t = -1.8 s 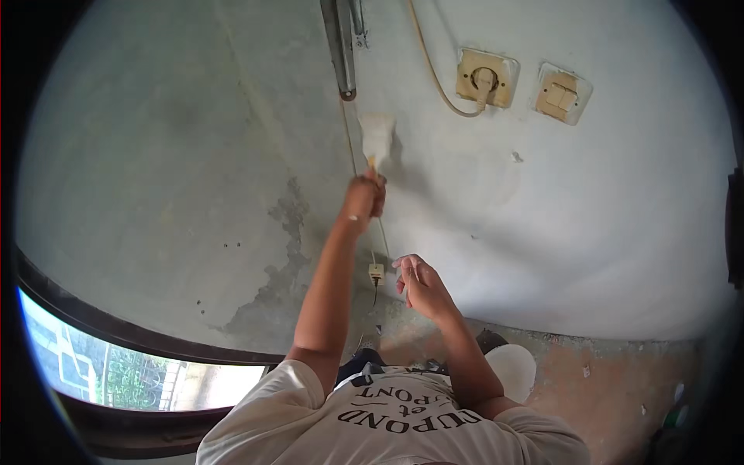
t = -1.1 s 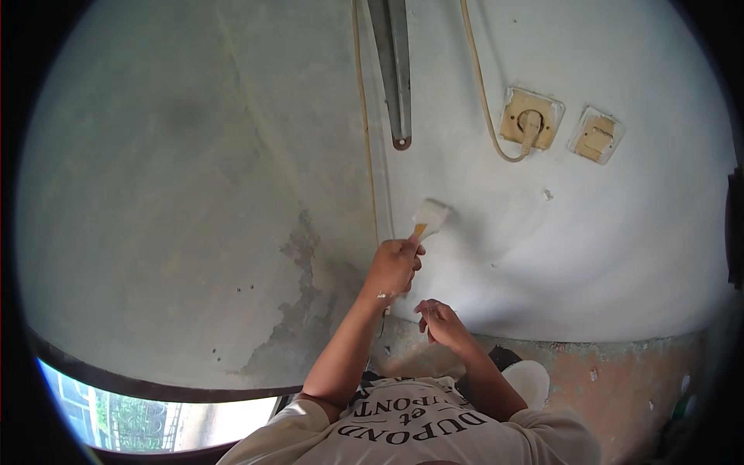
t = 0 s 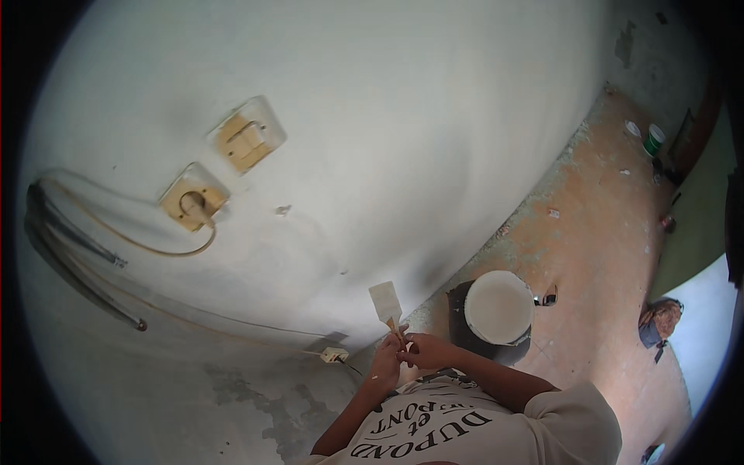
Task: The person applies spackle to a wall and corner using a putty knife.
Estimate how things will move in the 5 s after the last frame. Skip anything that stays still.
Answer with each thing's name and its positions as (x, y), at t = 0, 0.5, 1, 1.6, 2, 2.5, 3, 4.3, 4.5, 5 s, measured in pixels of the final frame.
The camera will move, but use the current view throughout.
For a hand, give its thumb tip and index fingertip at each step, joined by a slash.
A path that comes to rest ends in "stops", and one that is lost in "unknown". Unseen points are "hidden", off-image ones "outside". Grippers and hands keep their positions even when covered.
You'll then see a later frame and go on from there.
paint-covered brush with yellow and red handle: (392, 322) (477, 325) (482, 315) (478, 315) (479, 322) (472, 318) (476, 327) (476, 329) (473, 328) (478, 335)
left hand: (394, 334)/(405, 328) (436, 337)/(431, 328) (452, 341)/(451, 331) (467, 335)/(466, 325) (465, 349)/(464, 341) (468, 347)/(468, 339) (466, 334)/(465, 328) (465, 335)/(463, 329) (459, 341)/(459, 333) (475, 340)/(474, 332)
right hand: (399, 354)/(400, 347) (478, 336)/(480, 337) (486, 319)/(487, 323) (482, 314)/(486, 319) (483, 322)/(487, 326) (475, 319)/(478, 324) (480, 325)/(486, 329) (472, 336)/(472, 343) (469, 339)/(467, 345) (472, 348)/(474, 349)

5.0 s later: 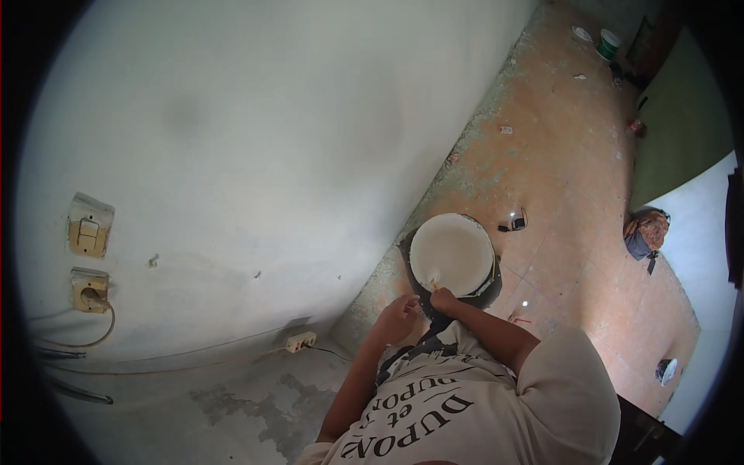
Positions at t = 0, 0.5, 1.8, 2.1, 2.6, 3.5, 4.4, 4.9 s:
paint-covered brush with yellow and red handle: (435, 285) (439, 262) (248, 322) (198, 342) (142, 368) (187, 370) (173, 364) (177, 376)
beige extension cord with power strip: (174, 370) (174, 370) (174, 370) (134, 353) (128, 387) (143, 395) (145, 365) (153, 361)
left hand: (416, 307)/(415, 297) (409, 307)/(410, 295) (206, 368)/(193, 368) (171, 366)/(159, 364) (182, 422)/(177, 413) (185, 428)/(182, 418) (205, 409)/(187, 395) (216, 404)/(185, 391)
right hand: (432, 300)/(435, 300) (440, 281)/(432, 279) (279, 342)/(266, 340) (212, 354)/(219, 355) (159, 379)/(166, 378) (193, 376)/(210, 382) (184, 375)/(194, 378) (186, 389)/(201, 388)

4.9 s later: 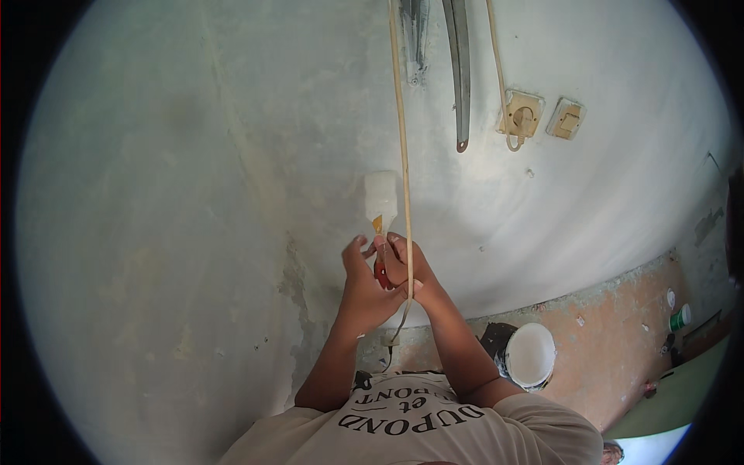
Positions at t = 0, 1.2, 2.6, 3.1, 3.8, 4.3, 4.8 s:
paint-covered brush with yellow and red handle: (380, 220) (390, 224) (377, 167) (379, 239) (356, 148) (377, 277) (336, 192)
beige extension cord with power strip: (406, 186) (395, 170) (434, 188) (426, 192) (416, 184) (418, 196) (413, 194)
left hand: (421, 285)/(356, 236) (397, 261)/(395, 241) (379, 187)/(390, 200) (383, 252)/(390, 262) (356, 194)/(362, 186) (375, 295)/(375, 295) (327, 205)/(341, 222)
right hand: (376, 239)/(377, 254) (390, 253)/(384, 260) (448, 261)/(439, 278) (444, 265)/(435, 279) (437, 267)/(428, 278) (431, 269)/(421, 279) (423, 266)/(413, 277)

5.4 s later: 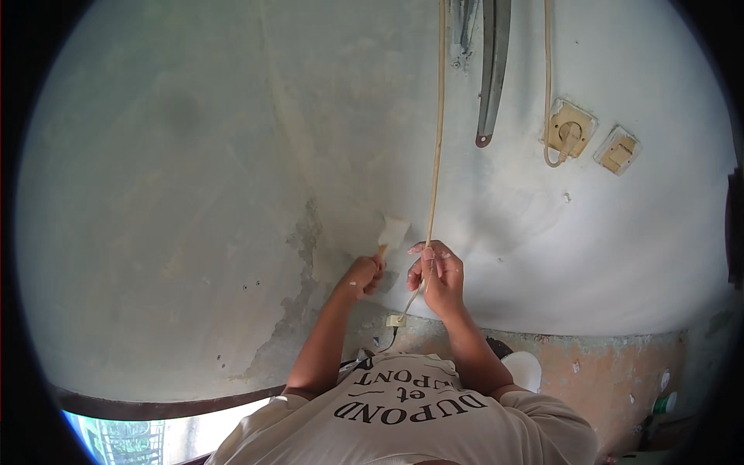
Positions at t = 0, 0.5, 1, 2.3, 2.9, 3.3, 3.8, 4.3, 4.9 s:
paint-covered brush with yellow and red handle: (386, 245) (370, 152) (371, 68) (340, 186) (337, 169) (317, 70) (379, 223) (366, 189) (351, 110)
beige extension cord with power strip: (436, 180) (436, 186) (431, 189) (404, 172) (388, 181) (403, 162) (404, 171) (381, 189) (380, 176)
left hand: (377, 261)/(381, 267) (366, 151)/(371, 173) (363, 85)/(374, 110) (337, 211)/(337, 208) (334, 169)/(339, 188) (317, 90)/(326, 106) (377, 245)/(377, 245) (362, 187)/(364, 207) (343, 126)/(355, 148)
right hand: (424, 249)/(411, 255) (425, 246)/(413, 256) (423, 247)/(411, 258) (410, 242)/(398, 254) (403, 233)/(391, 240) (409, 241)/(396, 250) (414, 248)/(398, 257) (403, 239)/(389, 249) (404, 216)/(406, 208)

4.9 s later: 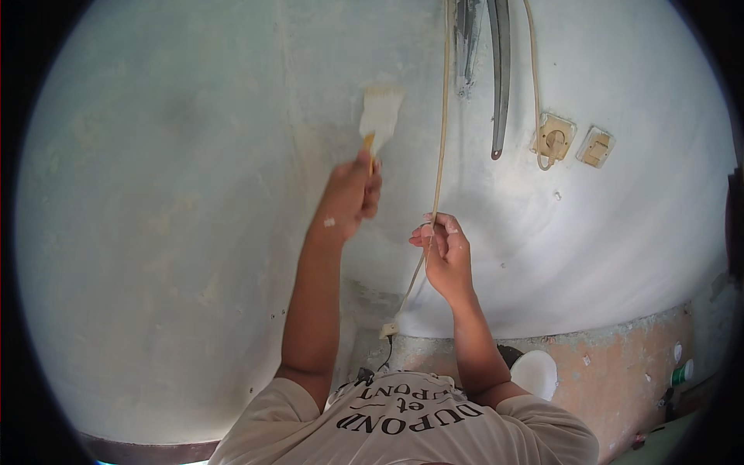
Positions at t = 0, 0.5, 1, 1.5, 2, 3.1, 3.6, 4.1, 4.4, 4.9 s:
paint-covered brush with yellow and red handle: (373, 136) (363, 207) (357, 202) (360, 155) (360, 137) (381, 209) (349, 201) (320, 155) (341, 178) (348, 257)
beige extension cord with power strip: (439, 180) (428, 170) (413, 166) stops
left hand: (366, 151)/(378, 170) (362, 228)/(377, 229) (357, 241)/(351, 214) (342, 252)/(332, 223) (351, 254)/(347, 228) (371, 245)/(384, 247) (361, 232)/(366, 220) (335, 174)/(336, 174) (335, 185)/(346, 197) (344, 261)/(351, 275)
right hand: (424, 229)/(424, 222) (425, 239)/(431, 224) (360, 233)/(354, 229) (369, 188)/(372, 178) (359, 158)/(352, 167) (382, 224)/(368, 230) (399, 241)/(380, 241) (394, 256)/(377, 264) (392, 257)/(376, 267) (363, 272)/(355, 285)

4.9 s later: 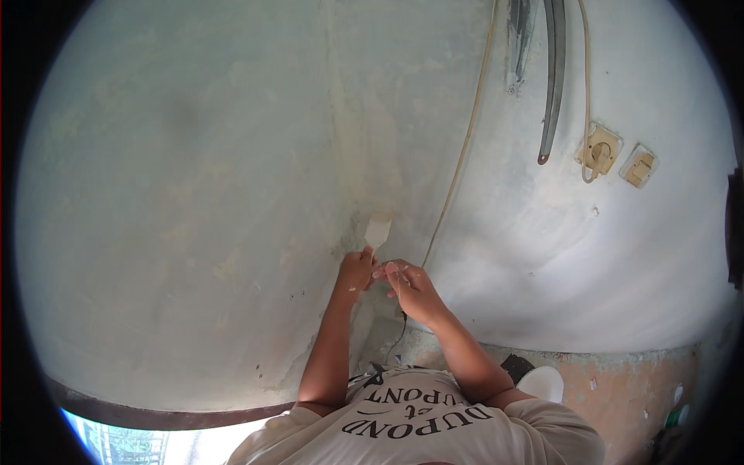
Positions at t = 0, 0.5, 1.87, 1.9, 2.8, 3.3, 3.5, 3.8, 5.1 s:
paint-covered brush with yellow and red handle: (373, 245) (343, 118) (362, 109) (362, 107) (489, 320) (536, 335) (547, 341) (543, 378) (515, 398)
left hand: (370, 248)/(375, 263) (337, 125)/(347, 145) (357, 117)/(370, 141) (353, 108)/(367, 133) (483, 327)/(482, 337) (532, 342)/(524, 354) (546, 349)/(537, 361) (535, 374)/(524, 381) (515, 394)/(507, 395)
right hand: (387, 264)/(378, 276) (393, 273)/(384, 280) (410, 247)/(402, 251) (411, 248)/(402, 251) (486, 355)/(471, 369) (519, 368)/(515, 371) (533, 370)/(526, 374) (539, 392)/(533, 395) (520, 398)/(520, 401)

